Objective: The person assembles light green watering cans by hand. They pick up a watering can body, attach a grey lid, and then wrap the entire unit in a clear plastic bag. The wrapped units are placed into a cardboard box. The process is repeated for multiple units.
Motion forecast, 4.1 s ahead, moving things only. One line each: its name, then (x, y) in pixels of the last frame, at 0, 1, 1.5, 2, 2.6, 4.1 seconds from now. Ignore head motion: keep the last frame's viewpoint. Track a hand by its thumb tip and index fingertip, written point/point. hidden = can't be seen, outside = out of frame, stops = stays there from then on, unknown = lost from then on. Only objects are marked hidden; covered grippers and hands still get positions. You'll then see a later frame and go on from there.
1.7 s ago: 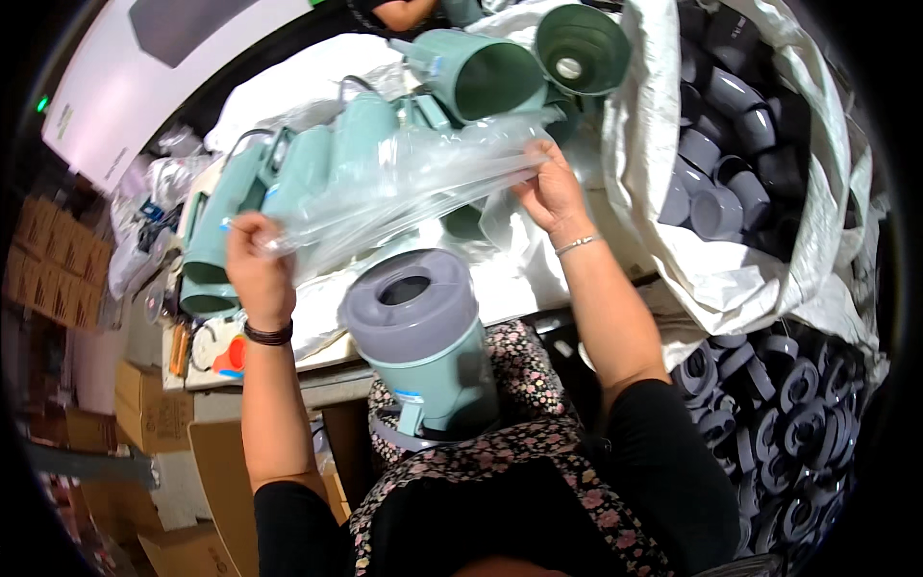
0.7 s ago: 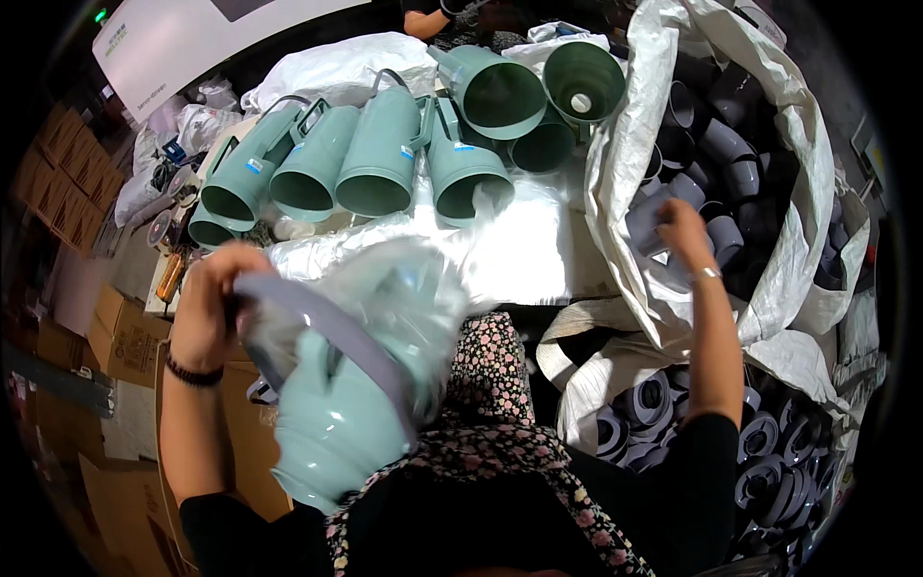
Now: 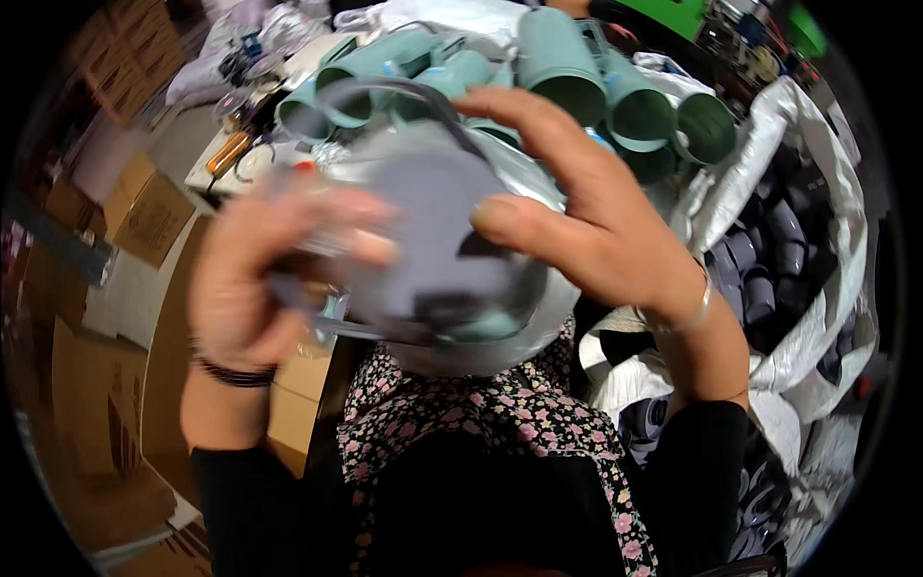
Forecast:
light green can body with grey lid: (483, 288) (282, 339) (315, 291) stops
light green can body: (557, 65) (557, 65) (547, 36) (611, 347) (566, 292) (587, 265)
grey ring lid: hidden hidden hidden hidden (688, 425) (613, 188)
clear plastic bag: (483, 332) (279, 340) (263, 328) hidden hidden hidden
grey cup cap: (430, 238) (275, 338) (259, 324) hidden hidden hidden
left hand: (250, 207)/(296, 191) (212, 314)/(223, 307) (193, 254)/(194, 238) (622, 188)/(620, 198) (571, 160)/(571, 156) (557, 138)/(570, 140)
right hand: (512, 226)/(496, 122) (616, 318)/(622, 316) (622, 73)/(599, 59) (669, 355)/(680, 348) (689, 431)/(698, 423) (661, 197)/(660, 183)

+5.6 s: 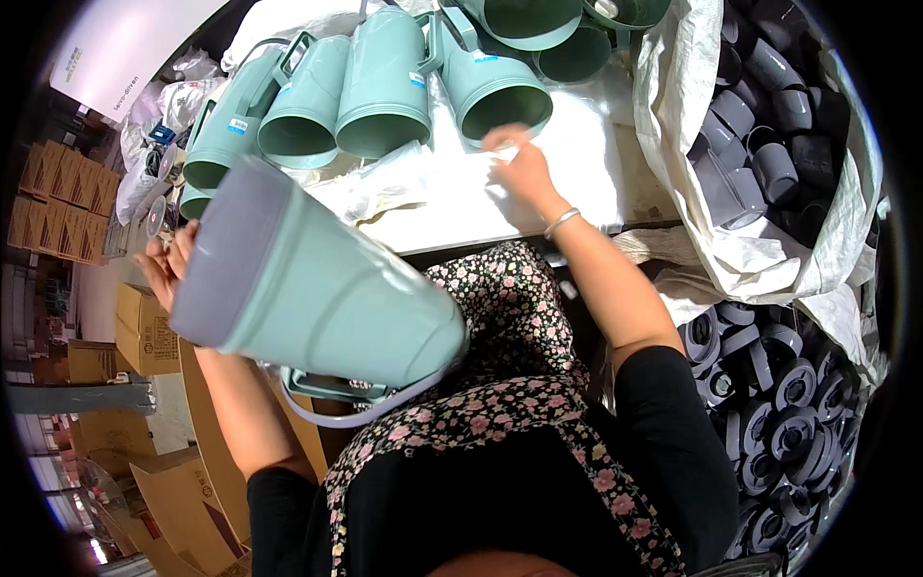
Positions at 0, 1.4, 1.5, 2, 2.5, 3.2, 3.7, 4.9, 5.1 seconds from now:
light green can body: (335, 296) (434, 302) (442, 267) (365, 386) (208, 437) (360, 393) (347, 410) hidden hidden
light green can body: (387, 84) (387, 84) (387, 84) (387, 84) (387, 84) (387, 84) (388, 67) (432, 231) (460, 275)
grey ring lid: (231, 248) (412, 234) (435, 180) hidden hidden hidden hidden hidden hidden
clear plastic bag: (493, 166) (433, 263) (443, 236) (334, 386) (201, 438) (360, 393) (347, 410) hidden hidden
grey cup cap: hidden hidden hidden (728, 144) (201, 496) (367, 409) (354, 428) hidden hidden
left hand: (206, 235)/(229, 241) (354, 322)/(363, 328) (362, 303)/(369, 309) (206, 389)/(210, 370) (201, 541)/(188, 535) (363, 425)/(361, 421) (350, 420)/(346, 406) (299, 109)/(322, 97) (319, 160)/(338, 170)
right hand: (488, 162)/(488, 153) (540, 328)/(536, 322) (591, 263)/(589, 242) (787, 215)/(769, 122) (250, 483)/(213, 476) (301, 388)/(278, 364) (390, 58)/(383, 59) (689, 452)/(696, 448) (665, 479)/(680, 480)

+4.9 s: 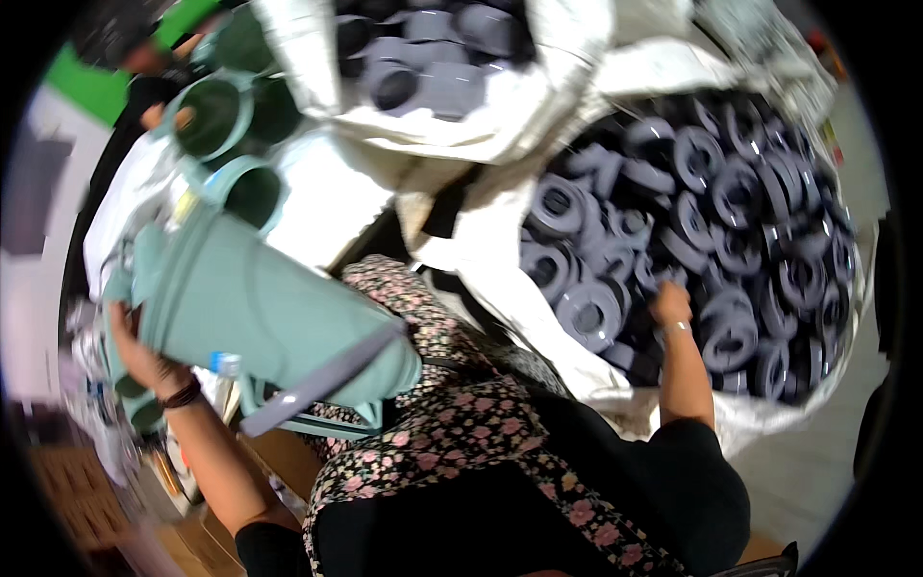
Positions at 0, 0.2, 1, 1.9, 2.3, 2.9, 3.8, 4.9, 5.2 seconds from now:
light green can body: (267, 320) (294, 337) (283, 330) (282, 332) (282, 345) (290, 343) (290, 406) (282, 394) (277, 381)
grey ring lid: hidden (672, 347) (219, 237) (228, 258) (228, 283) (212, 296) (254, 354) (239, 342) (238, 344)
clear plastic bag: hidden hidden hidden hidden hidden hidden (294, 255) (205, 275) (274, 361)
left hand: (123, 309)/(131, 292) (150, 330)/(163, 328) (139, 294)/(157, 257) (231, 355)/(164, 300) (222, 345)/(181, 325) (228, 329)/(189, 298) (181, 381)/(192, 382) (161, 353)/(159, 351) (255, 432)/(249, 415)
right hand: (657, 301)/(661, 293) (662, 340)/(678, 328) (198, 231)/(204, 180) (226, 334)/(184, 240) (225, 336)/(193, 269) (193, 295)/(210, 273) (286, 237)/(304, 247) (252, 166)/(250, 163) (339, 344)/(326, 336)

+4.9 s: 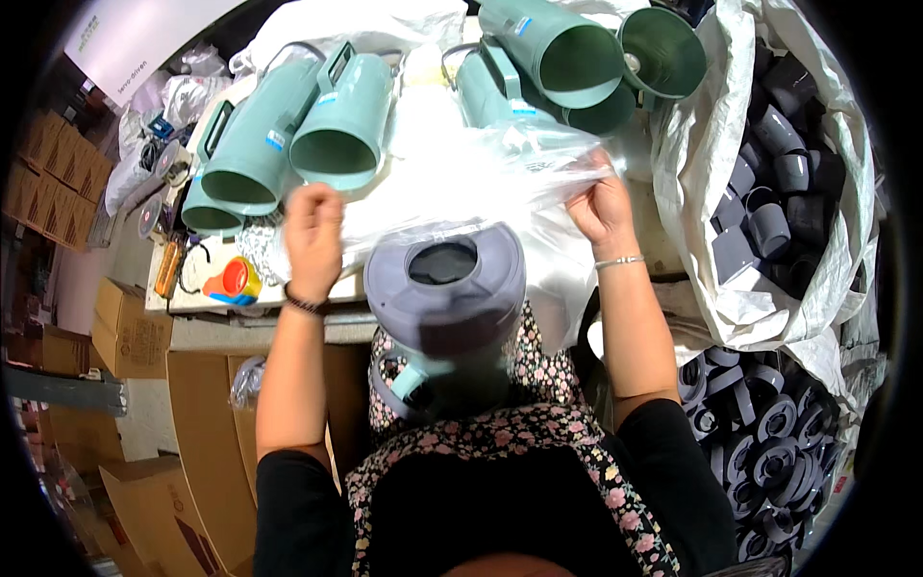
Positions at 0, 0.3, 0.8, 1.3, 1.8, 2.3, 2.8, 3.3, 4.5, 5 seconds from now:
light green can body: (450, 368) (455, 353) (457, 404) (343, 531) (278, 519) (364, 485) hidden hidden hidden hidden
light green can body: (500, 94) (500, 94) (500, 94) (500, 94) (500, 94) (500, 94) (458, 190) (633, 390) (552, 363) (547, 370)
grey ring lid: hidden hidden hidden hidden hidden hidden hidden hidden (575, 219) (559, 244)
clear plastic bag: (469, 188) (450, 322) (445, 357) (362, 500) (280, 513) (366, 484) hidden hidden hidden hidden
grey cup cap: hidden hidden (728, 252) (309, 480) (308, 525) (370, 493) hidden hidden hidden hidden
left hand: (334, 199)/(332, 194) (351, 352)/(356, 330) (120, 438)/(146, 381) (213, 509)/(192, 446) (321, 550)/(318, 532) (373, 505)/(373, 495) (155, 367)/(151, 325) (590, 270)/(594, 271) (476, 196)/(498, 152) (508, 353)/(484, 216)
right hand: (590, 151)/(588, 146) (542, 375)/(533, 355) (725, 275)/(751, 242) outside (533, 284)/(541, 274) (584, 183)/(588, 172) (621, 234)/(589, 213) (693, 396)/(708, 369) (647, 262)/(657, 195) (597, 339)/(647, 239)

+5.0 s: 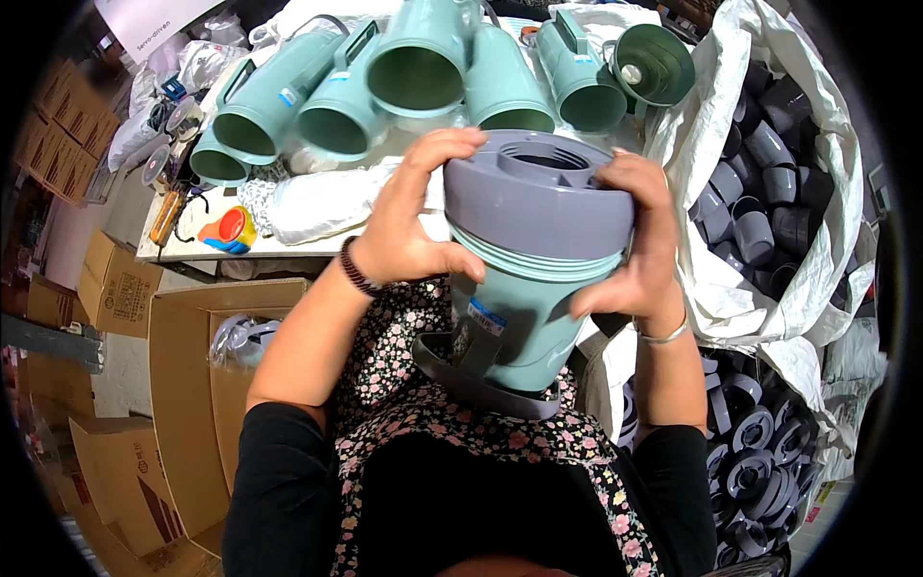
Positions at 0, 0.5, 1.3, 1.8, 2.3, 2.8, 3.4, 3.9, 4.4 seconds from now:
light green can body: (522, 310) (487, 292) (454, 287) (454, 287) (498, 244) (547, 261) (540, 172) outside (304, 515)
grey ring lid: (538, 190) (483, 184) (463, 207) (463, 207) (502, 167) hidden hidden hidden hidden
clear plastic bag: hidden hidden (562, 130) (488, 111) (481, 224) (498, 239) (500, 171) (181, 501) (305, 511)
grey cup cap: hidden hidden hidden hidden hidden (670, 209) (817, 210) (178, 474) (327, 534)
left hand: (484, 282)/(472, 151) (427, 189)/(413, 158) (519, 151)/(516, 151) (364, 99)/(373, 91) (389, 266)/(393, 273) (273, 438)/(277, 384) (433, 47)/(449, 41) (124, 492)/(114, 446) (323, 550)/(328, 547)
right hand: (569, 269)/(614, 178) (523, 230)/(545, 164) (537, 136)/(534, 113) (617, 117)/(607, 115) (635, 235)/(626, 218) (685, 205)/(685, 200) (820, 244)/(845, 218) (286, 491)/(220, 493) (350, 385)/(331, 376)

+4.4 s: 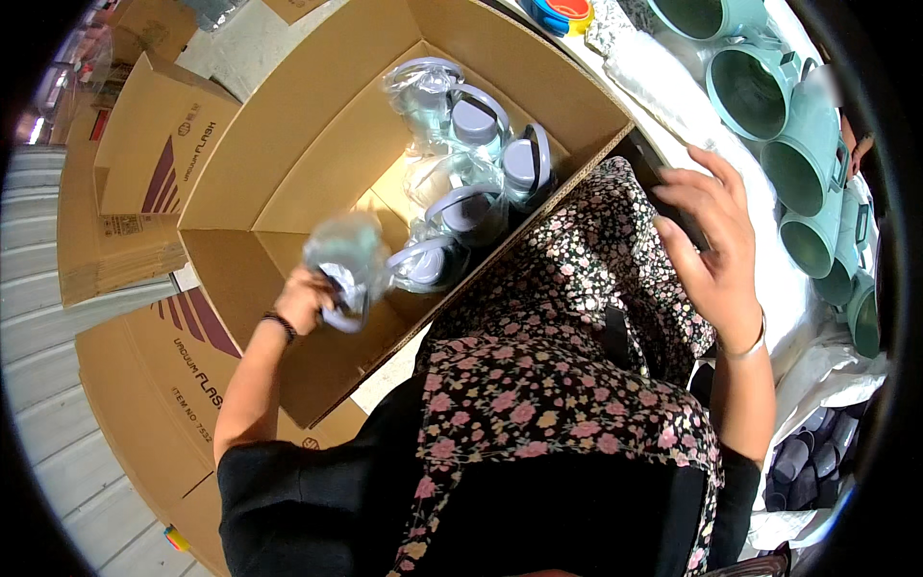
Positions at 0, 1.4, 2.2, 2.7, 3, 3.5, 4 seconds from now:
light green can body: (805, 144) (765, 285) (694, 247) (710, 286) (701, 294) (691, 313) (700, 287)
grey ring lid: hidden hidden (681, 490) (857, 299) (854, 291) (850, 300) (847, 280)
left hand: (321, 303)/(331, 305) (868, 398)/(855, 399) (840, 233)/(841, 228) (869, 235)/(862, 226) (861, 227)/(856, 223) (799, 314)/(854, 255) (808, 306)/(846, 245)
right hand: (671, 225)/(670, 199) (763, 489)/(776, 491) (682, 497)/(693, 491) (861, 336)/(870, 334) (863, 333)/(865, 326) (808, 354)/(858, 343) (810, 337)/(857, 312)

